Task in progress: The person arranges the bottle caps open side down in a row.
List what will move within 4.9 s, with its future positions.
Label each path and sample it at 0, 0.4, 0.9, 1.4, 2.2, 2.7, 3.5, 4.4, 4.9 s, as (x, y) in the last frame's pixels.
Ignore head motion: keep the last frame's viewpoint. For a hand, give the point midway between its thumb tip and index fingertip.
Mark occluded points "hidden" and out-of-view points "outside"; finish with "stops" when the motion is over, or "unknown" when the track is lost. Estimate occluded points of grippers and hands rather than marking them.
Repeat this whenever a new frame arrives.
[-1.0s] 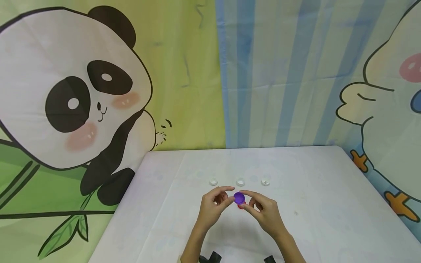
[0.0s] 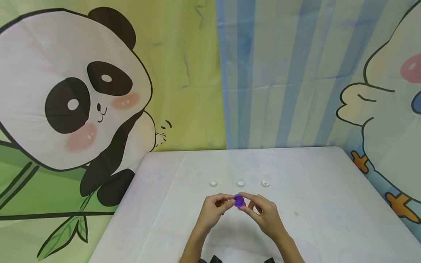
purple bottle cap: (239, 200) (240, 201) (239, 198) (239, 198) (241, 204) (241, 201) (239, 202) (217, 194) (208, 197)
left hand: (233, 202) (235, 203) (234, 201) (234, 201) (235, 206) (235, 204) (235, 205) (213, 196) (205, 200)
right hand: (240, 204) (241, 204) (241, 203) (241, 205) (241, 206) (243, 205) (241, 205) (217, 196) (208, 200)

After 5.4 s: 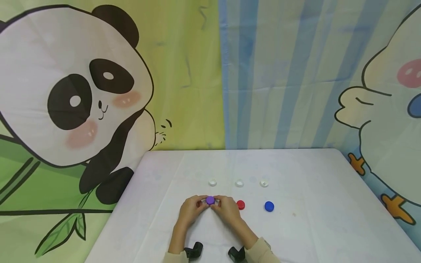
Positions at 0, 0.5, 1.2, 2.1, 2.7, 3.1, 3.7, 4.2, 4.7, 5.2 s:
white bottle cap with blue logo: (212, 183) (212, 183) (212, 183) (212, 183) (212, 183) (215, 180) (222, 173) (235, 195) (235, 206) (236, 206)
left hand: (207, 202) (207, 202) (202, 200) (209, 181) (210, 183) (211, 181) (219, 174) (231, 197) (232, 209) (233, 208)
right hand: (210, 202) (210, 203) (215, 199) (214, 182) (213, 184) (215, 181) (223, 175) (237, 198) (238, 209) (238, 209)

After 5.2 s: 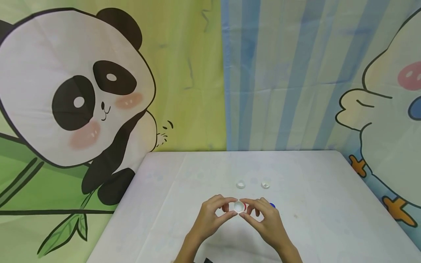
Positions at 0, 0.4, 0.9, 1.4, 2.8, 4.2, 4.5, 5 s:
white bottle cap with blue logo: (239, 207) (239, 206) (241, 207) (241, 208) (241, 206) (240, 200) (234, 189) (224, 175)
left hand: (235, 209) (236, 208) (235, 207) (236, 209) (238, 207) (236, 202) (230, 191) (220, 177)
right hand: (240, 210) (242, 209) (242, 211) (242, 211) (243, 208) (242, 203) (236, 192) (224, 177)

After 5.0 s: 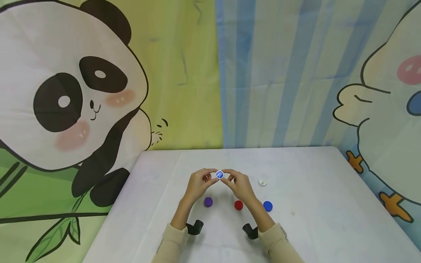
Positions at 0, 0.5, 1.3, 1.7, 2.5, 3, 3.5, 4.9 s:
white bottle cap with blue logo: (220, 175) (217, 177) (215, 182) stops
left hand: (216, 176) (213, 179) (211, 183) (211, 182) (229, 177) (234, 182) (234, 184) (239, 182)
right hand: (220, 176) (217, 180) (215, 184) (215, 183) (238, 174) (241, 183) (239, 184) (245, 183)

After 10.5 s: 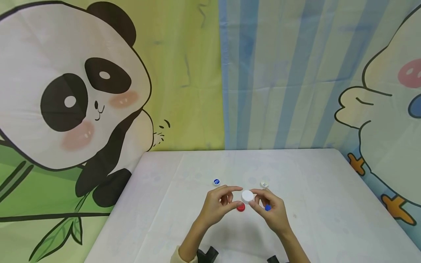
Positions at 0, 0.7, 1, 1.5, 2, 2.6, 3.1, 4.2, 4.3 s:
plain white bottle cap: (247, 196) (246, 194) (247, 185) (243, 178) (241, 185) stops
left hand: (240, 198) (242, 197) (242, 187) (239, 180) (238, 186) (237, 188) (239, 185) (261, 187) (261, 187)
right hand: (249, 199) (249, 198) (248, 188) (244, 181) (243, 187) (242, 189) (245, 188) (268, 185) (268, 185)

